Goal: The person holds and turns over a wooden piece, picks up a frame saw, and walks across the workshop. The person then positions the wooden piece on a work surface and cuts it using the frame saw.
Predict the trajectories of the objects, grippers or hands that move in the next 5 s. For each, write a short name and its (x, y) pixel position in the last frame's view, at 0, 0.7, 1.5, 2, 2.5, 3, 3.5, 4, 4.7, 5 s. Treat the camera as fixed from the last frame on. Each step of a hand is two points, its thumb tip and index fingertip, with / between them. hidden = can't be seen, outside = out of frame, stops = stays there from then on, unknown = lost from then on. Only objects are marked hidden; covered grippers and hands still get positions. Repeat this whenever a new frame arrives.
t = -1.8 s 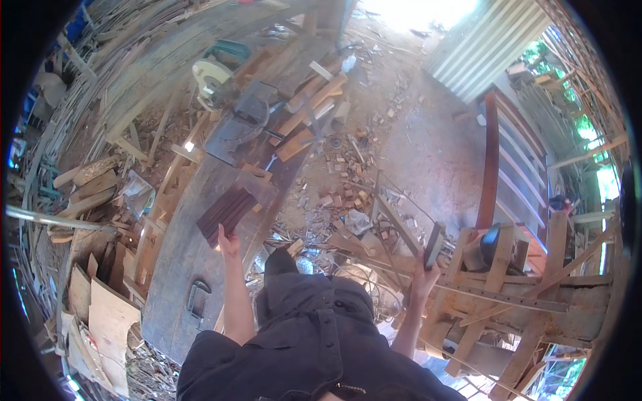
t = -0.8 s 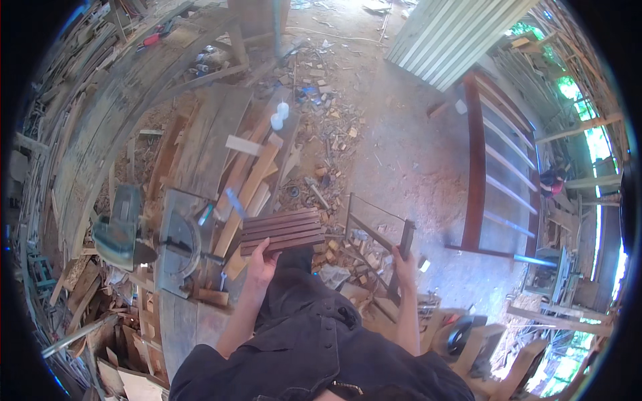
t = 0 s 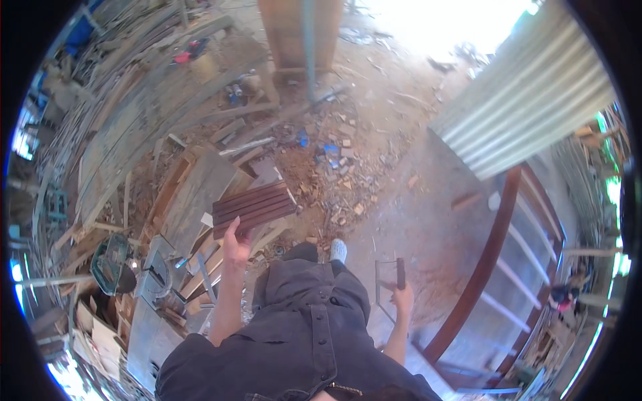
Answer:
small slatted wooden stool: (254, 209) (269, 113) (432, 3) (443, 10) (493, 14) (505, 38) (544, 78) (577, 119) (595, 149) (601, 164)
wooden frame saw: (387, 287) (383, 101) (447, 58) (468, 42) (492, 51) (522, 71) (558, 98) (580, 133) (589, 172) (592, 180)
left hand: (237, 218)/(235, 213) (261, 130)/(258, 129) (409, 6)/(412, 7) (430, 10)/(428, 12) (482, 13)/(483, 15) (499, 38)/(498, 39) (539, 76)/(538, 77) (574, 116)/(573, 119) (590, 143)/(591, 146) (597, 158)/(598, 161)
right hand: (393, 283)/(397, 284) (413, 109)/(418, 115) (451, 61)/(454, 67) (472, 47)/(472, 52) (492, 50)/(492, 56) (524, 72)/(522, 76) (554, 94)/(553, 97) (578, 128)/(577, 131) (591, 174)/(589, 175) (595, 183)/(594, 183)

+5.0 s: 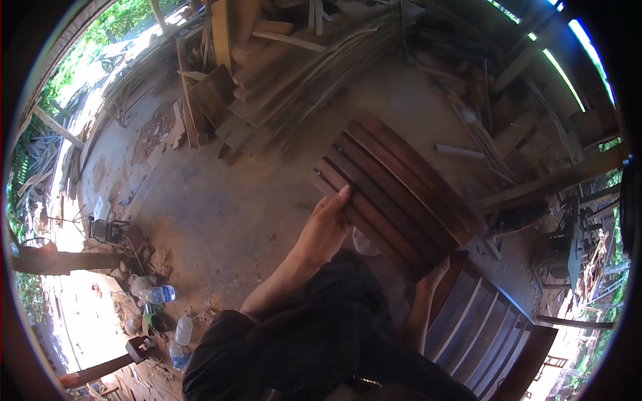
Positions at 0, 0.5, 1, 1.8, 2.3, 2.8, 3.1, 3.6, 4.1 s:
small slatted wooden stool: (398, 194) (442, 59) (438, 24) outside (355, 3) stops
wooden frame saw: (422, 267) (450, 168) (457, 80) outside outside outside outside outside outside
left hand: (340, 191)/(359, 185) (406, 54)/(417, 58) (417, 22)/(423, 25) (380, 3)/(378, 3) (351, 10)/(348, 10) (362, 12)/(365, 16) outside/(383, 3) outside outside
right hand: (438, 245)/(436, 242) (450, 116)/(448, 114) (451, 56)/(449, 56) (444, 7)/(442, 9) outside outside outside outside outside

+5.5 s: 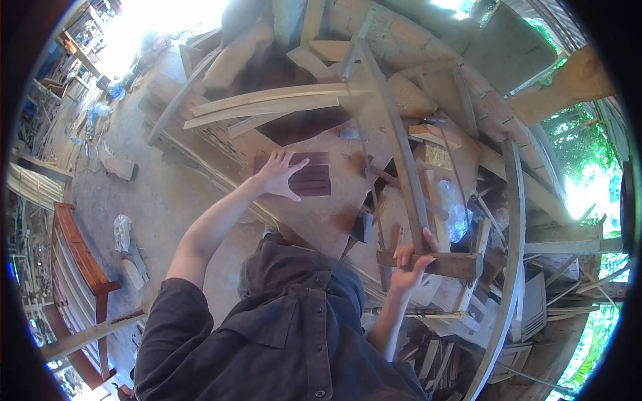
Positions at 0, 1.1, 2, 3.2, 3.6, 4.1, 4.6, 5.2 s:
small slatted wooden stool: (295, 174) (287, 178) (274, 171) (267, 172) stops
wooden frame saw: (396, 135) (402, 154) (347, 173) (317, 179) (319, 175) (331, 180) (323, 187) (322, 185)
left hand: (295, 202)/(309, 161) (291, 185)/(298, 167) (265, 174)/(261, 165) (259, 177)/(252, 165) (265, 174)/(255, 163) (268, 173)/(256, 161) (265, 173)/(254, 163) (262, 173)/(253, 162)
right hand: (431, 262)/(426, 229) (440, 286)/(435, 255) (379, 281)/(374, 261) (334, 280)/(338, 254) (332, 278)/(337, 252) (345, 287)/(349, 265) (335, 290)/(339, 262) (331, 286)/(336, 260)

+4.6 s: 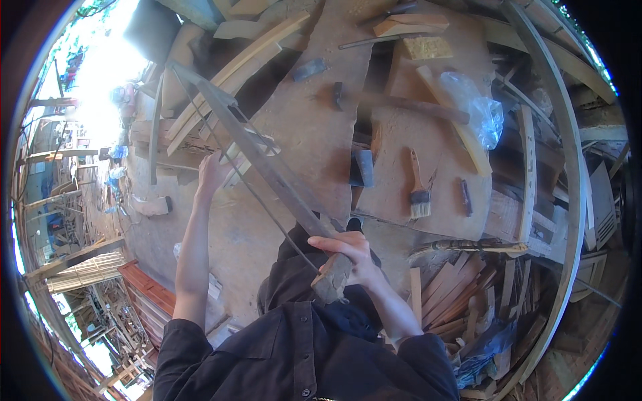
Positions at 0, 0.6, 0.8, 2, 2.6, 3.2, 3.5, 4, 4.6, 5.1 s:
small slatted wooden stool: (245, 157) (244, 159) (245, 160) (245, 157) (243, 157) (237, 156) (233, 154) (240, 146) (230, 154) (227, 152)
wooden frame saw: (259, 160) (253, 160) (253, 157) (248, 142) (257, 160) (265, 162) (275, 148) (284, 131) (256, 152) (266, 165)
left hand: (239, 160)/(229, 154) (237, 161)/(227, 154) (242, 162)/(232, 154) (240, 159)/(230, 151) (237, 157)/(229, 146) (235, 154)/(225, 146) (238, 149)/(227, 138) (247, 142)/(238, 128) (258, 125)/(246, 115) unknown
right hand: (323, 271)/(312, 239) (317, 267)/(305, 239) (314, 260)/(299, 231) (298, 248)/(291, 217) (316, 268)/(301, 238) (319, 276)/(304, 244) (325, 266)/(323, 235) (334, 253)/(330, 218) (289, 267)/(291, 236) (281, 266)/(281, 242)

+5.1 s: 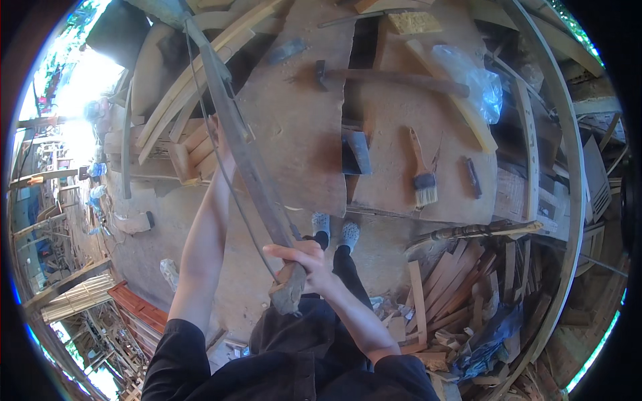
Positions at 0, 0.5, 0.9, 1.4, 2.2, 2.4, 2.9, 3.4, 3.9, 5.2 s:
small slatted wooden stool: (203, 153) (200, 151) (198, 149) (215, 141) (217, 141) (219, 146) (223, 202) (197, 262) (196, 251) (147, 299)
wooden frame saw: (244, 155) (239, 155) (228, 160) (253, 154) (193, 88) (203, 71) (212, 56) (139, 113) (119, 152) (107, 309)
right hand: (273, 279)/(270, 249) (276, 292)/(271, 263) (282, 287)/(277, 264) (314, 297)/(309, 250) (289, 285)/(292, 188) (300, 254)/(306, 170) (374, 113)/(341, 96) (276, 100)/(253, 101) (232, 185)/(229, 150) (107, 316)/(113, 301)

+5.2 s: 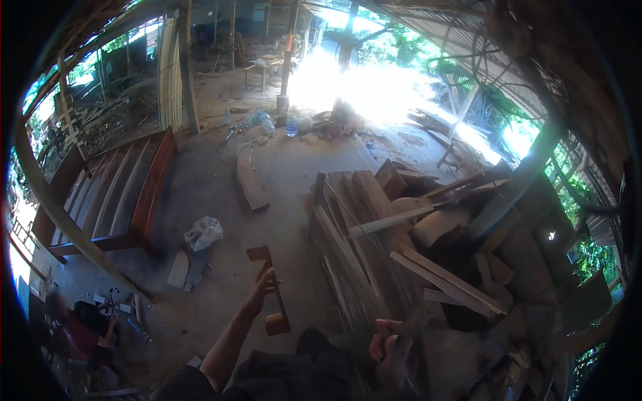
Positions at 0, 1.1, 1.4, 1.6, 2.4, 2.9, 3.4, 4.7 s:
small slatted wooden stool: (271, 291) (225, 121) (222, 105) (211, 100) (190, 86) (202, 71) (200, 65) (227, 57)
wooden frame saw: (406, 336) (257, 138) (257, 127) (252, 120) (228, 69) (233, 66) (234, 55) (253, 57)
left hand: (270, 270)/(274, 265) (229, 125)/(230, 117) (212, 106)/(227, 106) (206, 101)/(215, 102) (192, 83)/(192, 87) (202, 68)/(203, 72) (196, 62)/(199, 65) (227, 55)/(227, 57)
right hand: (399, 336)/(383, 323) (268, 132)/(268, 140) (259, 123)/(260, 127) (255, 115)/(257, 117) (235, 66)/(235, 68) (235, 65)/(235, 67) (238, 54)/(239, 56) (254, 54)/(254, 55)

